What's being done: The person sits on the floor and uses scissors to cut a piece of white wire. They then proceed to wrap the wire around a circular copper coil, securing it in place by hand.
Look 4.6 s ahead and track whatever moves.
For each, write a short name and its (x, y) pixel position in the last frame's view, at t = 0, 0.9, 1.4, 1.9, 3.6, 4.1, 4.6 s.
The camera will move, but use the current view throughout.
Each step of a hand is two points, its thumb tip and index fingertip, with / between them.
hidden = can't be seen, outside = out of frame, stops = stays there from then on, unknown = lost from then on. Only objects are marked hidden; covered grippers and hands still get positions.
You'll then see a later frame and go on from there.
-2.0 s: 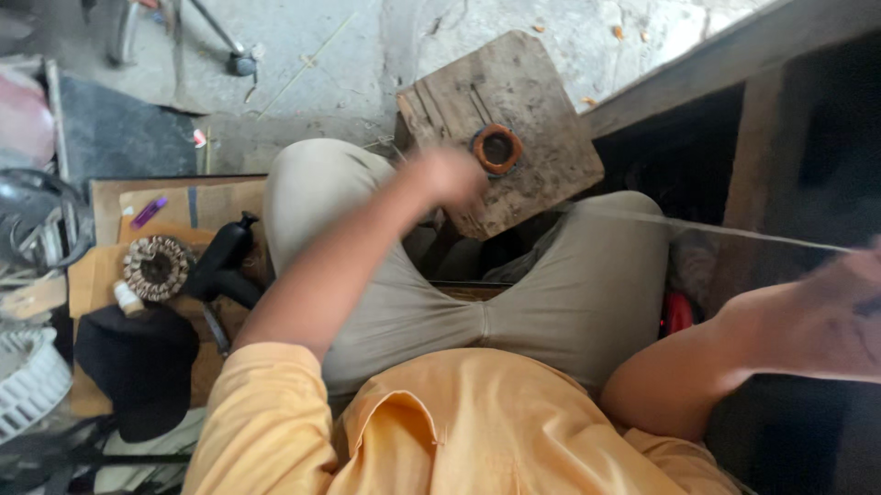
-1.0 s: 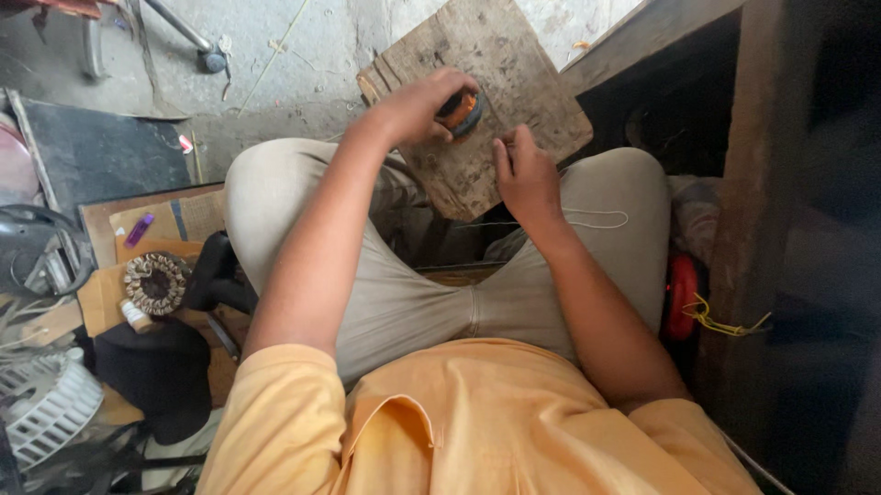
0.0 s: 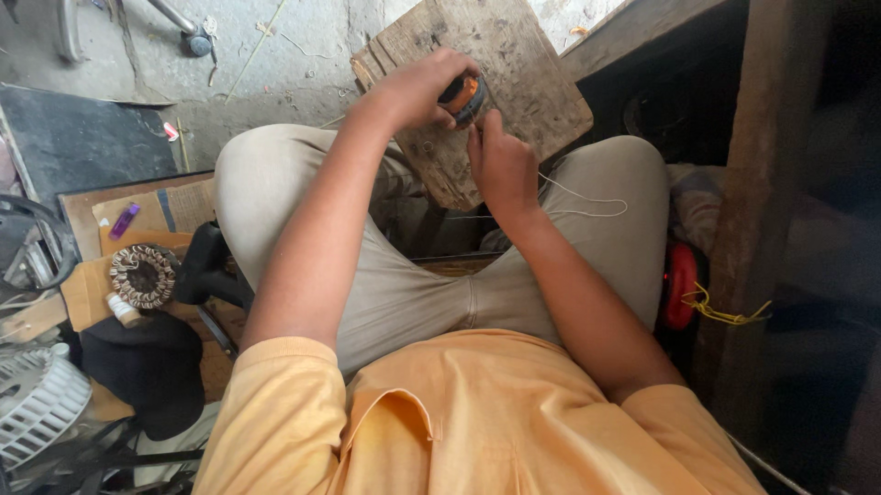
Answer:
circular copper coil: (464, 96) (469, 114) (451, 109) (451, 109) (451, 109) (443, 71) (446, 100)
piece of white wire: (589, 206) (590, 207) (472, 139) (403, 116) (442, 124) (449, 126) (453, 176)
left hand: (450, 129)/(476, 69) (453, 110)/(457, 111) unknown
right hand: (470, 129)/(483, 130) (472, 140)/(488, 136) (476, 154)/(484, 157) (478, 148)/(468, 161) (439, 170)/(456, 183) (457, 175)/(464, 184) (450, 190)/(465, 197)

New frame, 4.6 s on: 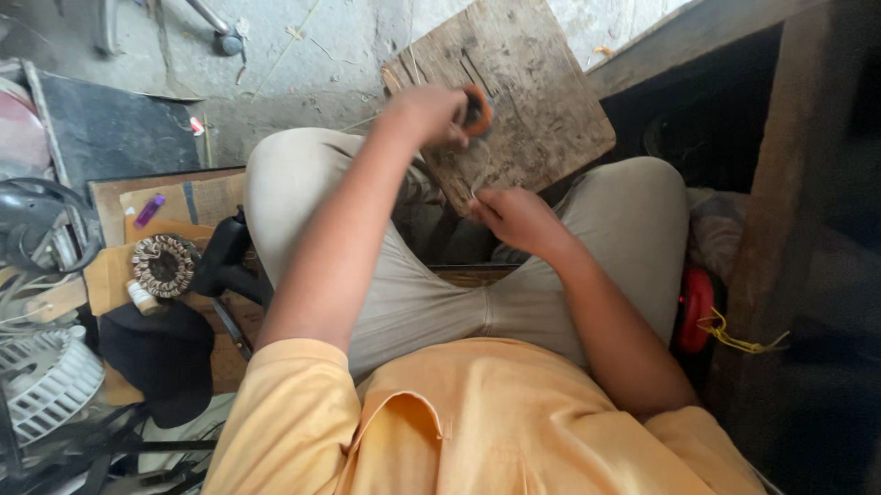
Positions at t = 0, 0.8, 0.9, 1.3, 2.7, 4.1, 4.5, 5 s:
piece of white wire: (474, 186) (472, 155) (469, 147) (461, 113) (468, 154) (466, 124) (469, 139) (423, 79)
left hand: (464, 138)/(453, 118) (463, 99)/(454, 83) (472, 99)/(465, 85) (446, 23)/(447, 28) (469, 90)/(471, 77) (468, 89)/(471, 92) (458, 93)/(455, 97) (481, 125)/(481, 123)
right hand: (470, 199)/(484, 207) (476, 174)/(480, 184) (467, 178)/(477, 184) (463, 174)/(474, 177) (467, 170)/(482, 178) (471, 167)/(482, 163) (473, 160)/(481, 158) (481, 162)/(480, 144)

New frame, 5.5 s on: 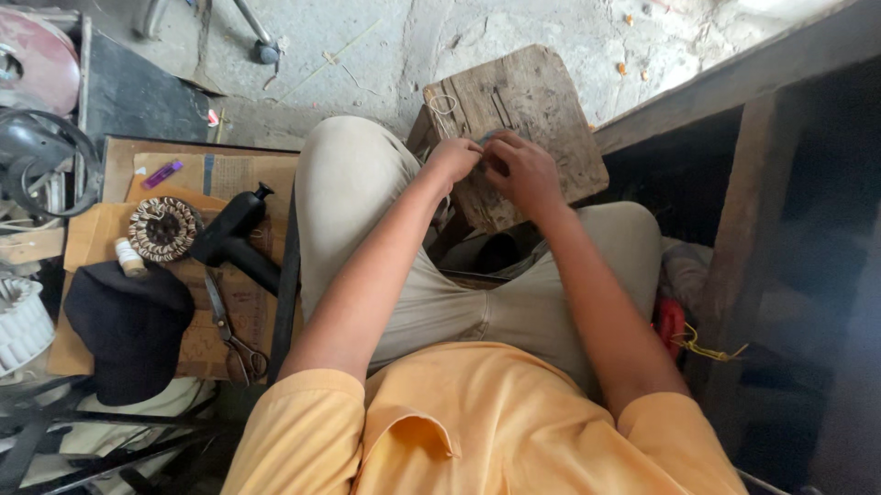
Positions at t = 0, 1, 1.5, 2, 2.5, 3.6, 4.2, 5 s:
circular copper coil: (493, 148) (498, 158) (503, 159) (502, 161) (500, 162) (505, 159) (492, 157) (484, 173)
piece of white wire: (442, 109) (438, 109) (440, 111) (439, 112) (438, 112) (440, 115) (436, 125) (432, 138)
left hand: (480, 157)/(485, 155) (482, 157)/(483, 152) (484, 160)/(479, 153) (484, 159)/(483, 152) (476, 162)/(480, 161) (479, 168)/(474, 165) (472, 166)/(455, 165) (464, 180)/(449, 183)
right hand: (487, 171)/(491, 157) (496, 158)/(500, 146) (487, 160)/(504, 139) (488, 163)/(506, 143) (490, 166)/(501, 151) (498, 160)/(507, 142) (495, 169)/(500, 163) (489, 183)/(491, 177)

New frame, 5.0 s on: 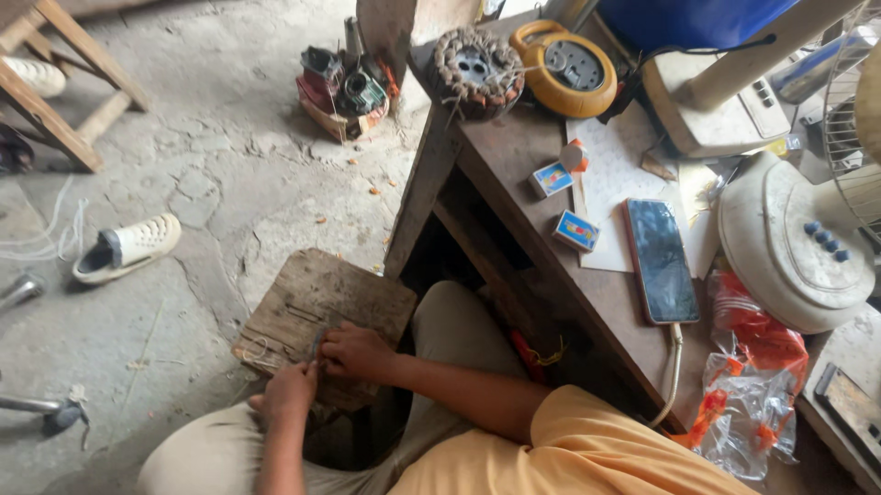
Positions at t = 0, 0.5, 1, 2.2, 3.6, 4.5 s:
circular copper coil: (322, 352) (321, 358) (320, 353) (327, 348) (347, 356) (344, 358)
left hand: (313, 367)/(306, 374) (313, 360)/(307, 372) (318, 365)/(312, 381) (316, 362)/(324, 362) (333, 343)/(338, 344) (329, 346)/(326, 345)
right hand: (327, 365)/(326, 359) (322, 372)/(320, 361) (322, 362)/(322, 358) (318, 359)/(319, 350) (336, 349)/(336, 342) (337, 343)/(336, 336)

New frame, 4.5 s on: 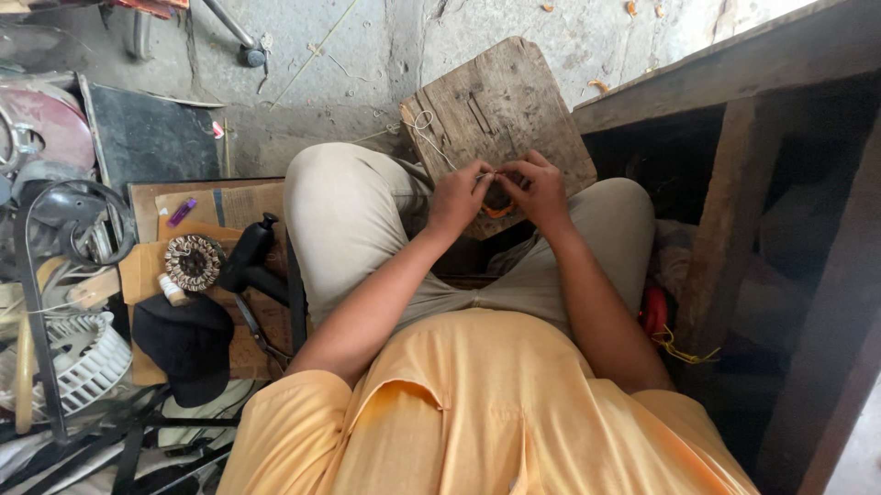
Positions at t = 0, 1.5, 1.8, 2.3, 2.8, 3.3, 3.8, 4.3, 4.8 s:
left hand: (493, 174)/(489, 171) (491, 171)/(485, 167) (491, 172)/(491, 168) (490, 175)/(488, 171) (489, 174)/(487, 170) (484, 168)/(477, 169) (489, 178)/(476, 171) (491, 184)/(477, 174) (481, 173)/(471, 170)
right hand: (500, 176)/(503, 169) (499, 175)/(502, 170) (500, 176)/(503, 169) (501, 174)/(506, 169) (498, 180)/(503, 172) (506, 175)/(511, 171) (528, 220)/(538, 199) (717, 394)/(743, 384) (530, 244)/(553, 200)

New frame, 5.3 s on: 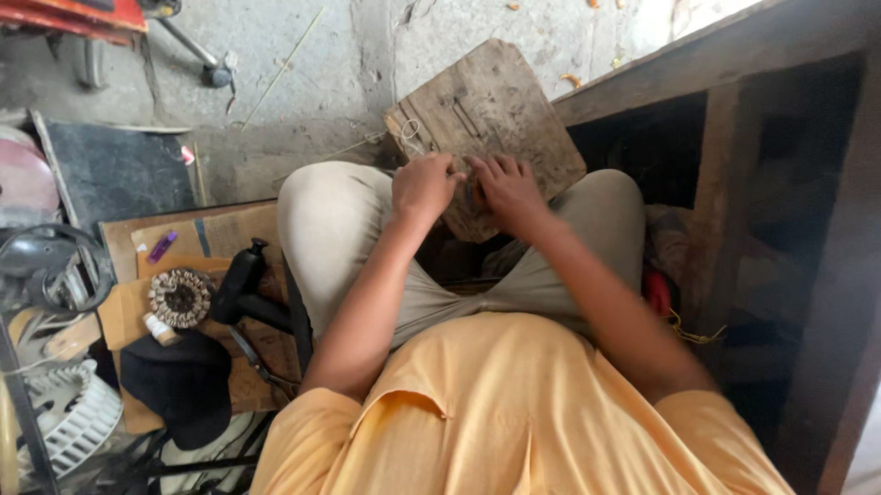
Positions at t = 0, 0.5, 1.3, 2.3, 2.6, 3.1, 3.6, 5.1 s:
circular copper coil: (475, 186) (492, 160) (486, 156) (490, 154) (490, 154) (490, 154) (490, 154) (487, 138)
piece of white wire: (410, 138) (445, 160) (431, 128) (530, 153) (524, 235) (527, 213) (543, 185) (584, 184)
left hand: (463, 176)/(450, 174) (470, 209)/(465, 201) (418, 73)/(396, 56) (419, 123)/(417, 121) (451, 317)/(444, 309) (519, 274)/(520, 273) (496, 264)/(489, 258) (492, 163)/(488, 156)
right hand: (476, 200)/(472, 155) (474, 227)/(472, 203) (480, 184)/(497, 128) (638, 170)/(622, 183) (588, 138)/(599, 160) (555, 191)/(539, 183) (562, 238)/(571, 236) (512, 185)/(515, 185)

